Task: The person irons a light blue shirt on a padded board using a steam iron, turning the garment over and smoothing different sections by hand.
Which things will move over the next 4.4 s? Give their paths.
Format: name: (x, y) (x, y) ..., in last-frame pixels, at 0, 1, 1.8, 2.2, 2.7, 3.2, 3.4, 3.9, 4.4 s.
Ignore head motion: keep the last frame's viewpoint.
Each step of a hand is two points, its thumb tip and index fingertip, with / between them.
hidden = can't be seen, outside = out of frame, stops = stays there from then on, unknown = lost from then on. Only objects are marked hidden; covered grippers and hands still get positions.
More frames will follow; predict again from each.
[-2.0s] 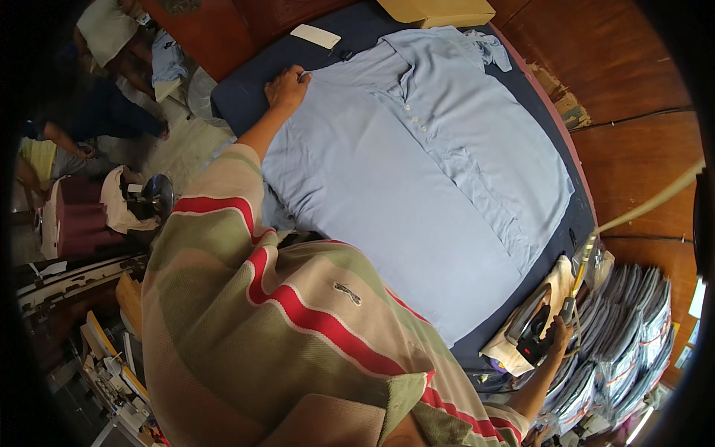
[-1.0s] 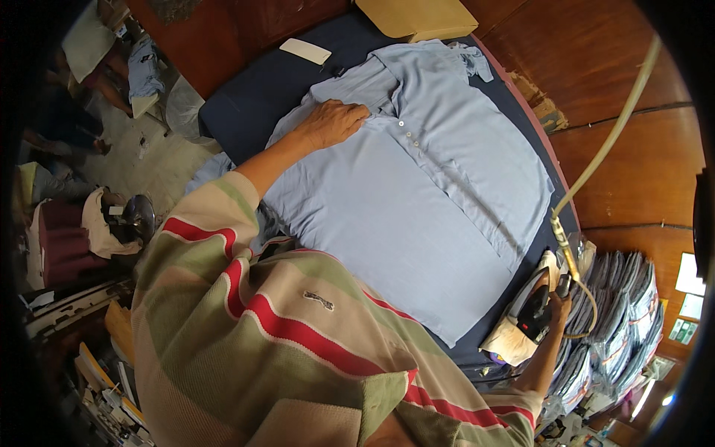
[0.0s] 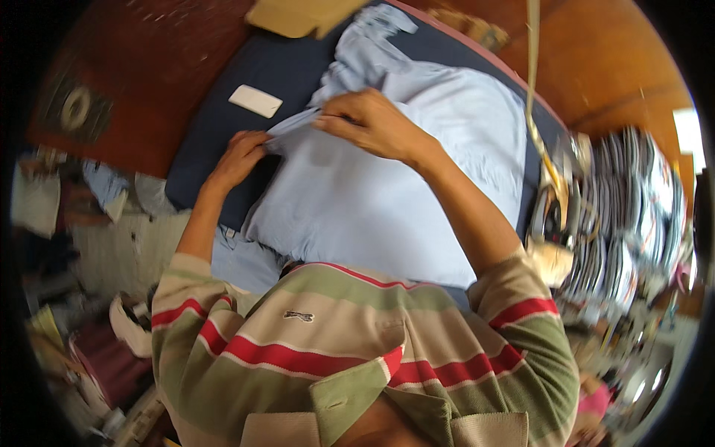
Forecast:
light blue shirt: (385, 179) (360, 174) (356, 169) (355, 171) (348, 172) (348, 170) (348, 171) (345, 172) (350, 169)
black and silver steam iron: (552, 215) (549, 214) (492, 220) (470, 210) (465, 191) (465, 175) (470, 192) (472, 200) (475, 209)
left hand: (263, 148)/(270, 139) (426, 119)/(423, 116) (420, 109)/(416, 105) (415, 105)/(411, 103) (404, 103)/(400, 96) (399, 102)/(397, 97) (400, 102)/(398, 98) (400, 99)/(396, 98) (417, 144)/(421, 137)
right hand: (318, 125)/(327, 123) (550, 200)/(563, 200) (504, 209)/(511, 188) (465, 198)/(472, 182) (455, 153)/(464, 152) (449, 139)/(459, 137) (457, 161)/(466, 155) (460, 175)/(469, 171) (460, 187)/(470, 183)

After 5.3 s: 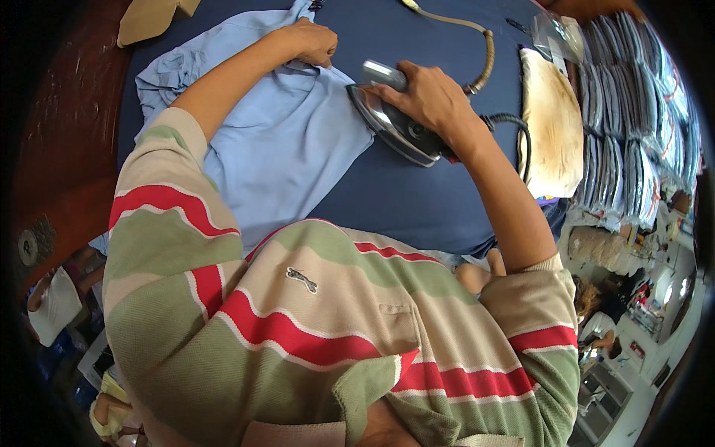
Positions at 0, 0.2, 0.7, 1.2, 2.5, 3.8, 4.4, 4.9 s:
light blue shirt: (274, 129) (272, 128) (272, 126) (259, 163) (219, 179) (268, 167) (270, 158) (268, 154)
black and silver steam iron: (400, 125) (399, 117) (420, 132) (548, 135) (558, 137) stops
left hand: (325, 67)/(312, 60) (323, 69)/(310, 63) (321, 68)/(307, 65) (260, 128)/(268, 118) (217, 232)/(210, 235) (210, 187)/(180, 134) (210, 156)/(177, 122) (232, 164)/(203, 139)
right hand: (380, 82)/(400, 74) (383, 80)/(403, 69) (407, 98)/(423, 82) (564, 92)/(566, 98) (247, 83)/(234, 84) (380, 68)/(342, 29) (367, 74)/(349, 26) (340, 84)/(335, 71)

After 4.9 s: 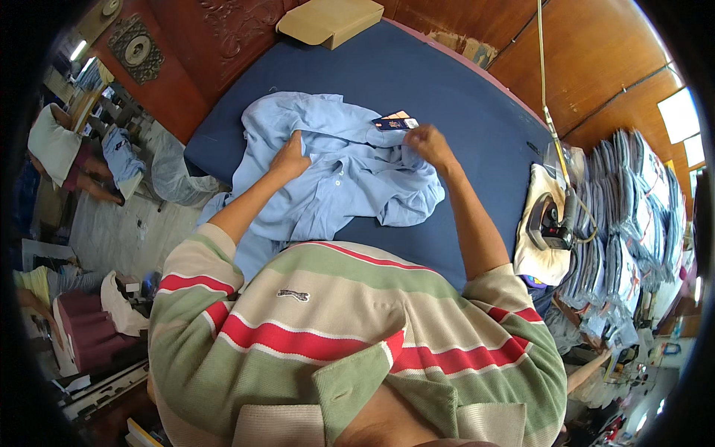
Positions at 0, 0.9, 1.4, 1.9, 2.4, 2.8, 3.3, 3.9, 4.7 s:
light blue shirt: (335, 168) (325, 177) (318, 171) (350, 106) (411, 94) (402, 135) (401, 130) (405, 150) (399, 148)
left hand: (306, 158)/(295, 129) (316, 129)/(312, 98) (296, 99)/(292, 64) outside (320, 11)/(300, 6) (324, 135)/(327, 142) (319, 136)/(330, 132) (323, 148)/(337, 145) (321, 162)/(322, 164)
right hand: (408, 143)/(406, 135) (375, 115)/(368, 103) (390, 152)/(381, 148) (484, 64)/(476, 34) (549, 103)/(568, 82) (438, 203)/(448, 192) (464, 169)/(455, 166) (456, 205)/(448, 198) (560, 215)/(573, 219)

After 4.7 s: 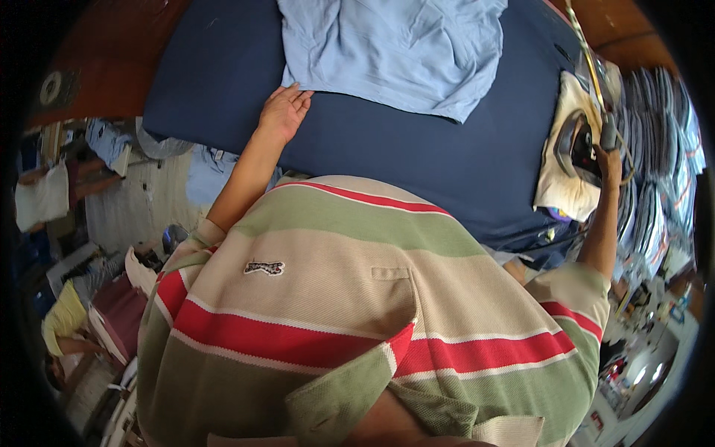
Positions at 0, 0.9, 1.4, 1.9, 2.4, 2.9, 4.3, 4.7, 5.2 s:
light blue shirt: (391, 50) (398, 37) (402, 33) (398, 31) (397, 28) (397, 50) (379, 33) (384, 18) (389, 9)
black and silver steam iron: (582, 149) (466, 137) (339, 125) (318, 111) (315, 110) (437, 145) (519, 166) (589, 160) (591, 159)
left hand: (292, 83)/(297, 83) (294, 71)/(284, 69) (298, 80)/(287, 70) (297, 84)/(283, 70) (295, 84)/(282, 70) (314, 82)/(289, 64) (275, 67)/(254, 69) (343, 64)/(348, 52) (350, 45)/(350, 38)
right hand: (595, 144)/(608, 151) (501, 98)/(512, 86) (377, 99)/(402, 91) (348, 95)/(370, 84) (327, 90)/(352, 79) (456, 119)/(472, 116) (542, 130)/(553, 129) (603, 140)/(609, 140) (408, 83)/(425, 76)

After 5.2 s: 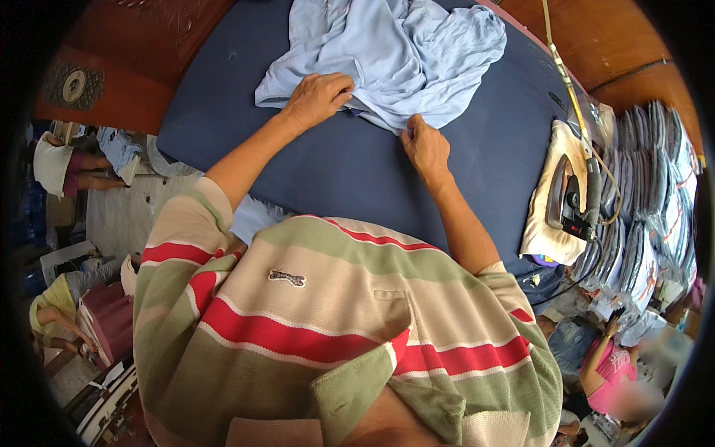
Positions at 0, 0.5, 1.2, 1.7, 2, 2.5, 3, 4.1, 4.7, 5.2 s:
light blue shirt: (385, 61) (381, 40) (385, 88) (379, 97) (383, 96) (386, 88) (383, 88) (382, 79) (374, 94) (376, 80)
black and silver steam iron: (572, 201) (572, 201) (572, 201) (570, 197) (570, 197) (526, 191) (418, 199) (347, 162) (381, 181) (559, 225)
left hand: (348, 97)/(347, 90) (338, 5)/outside (314, 142)/(327, 138) (300, 140)/(288, 133) (302, 130)/(295, 129) (309, 127)/(290, 114) (307, 124)/(289, 107) (303, 119)/(286, 96) (301, 117)/(291, 94) (311, 128)/(308, 117)
right hand: (399, 134)/(415, 128) (445, 53)/(452, 49) (433, 165)/(430, 162) (589, 188)/(609, 195) (582, 177)/(588, 182) (537, 177)/(553, 148) (431, 180)/(442, 156) (355, 146)/(364, 125) (390, 164)/(405, 144) (572, 203)/(586, 193)

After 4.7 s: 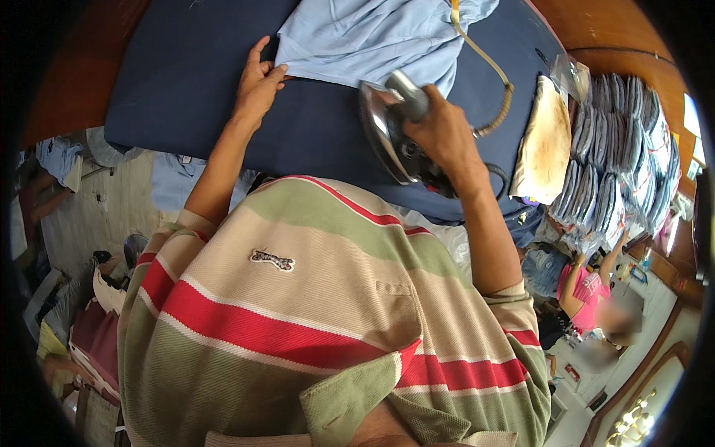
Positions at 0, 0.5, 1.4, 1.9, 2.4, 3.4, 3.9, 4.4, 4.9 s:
light blue shirt: (374, 39) (383, 25) (369, 10) (395, 2) outside (388, 52) (393, 52) (384, 51) (379, 50)
black and silver steam iron: (400, 136) (542, 170) (559, 159) (559, 159) (554, 156) (546, 151) (523, 147) (451, 151) (441, 149)
left hand: (289, 66)/(270, 40) (307, 79)/(300, 66) (308, 46)/(306, 51) outside unknown
right hand: (408, 118)/(420, 97) (556, 153)/(568, 145) (402, 105)/(405, 84) (424, 59)/(428, 46) (627, 45)/(626, 49) (566, 135)/(578, 136) (530, 140)/(538, 119) (446, 128)/(456, 112) (427, 118)/(440, 109)

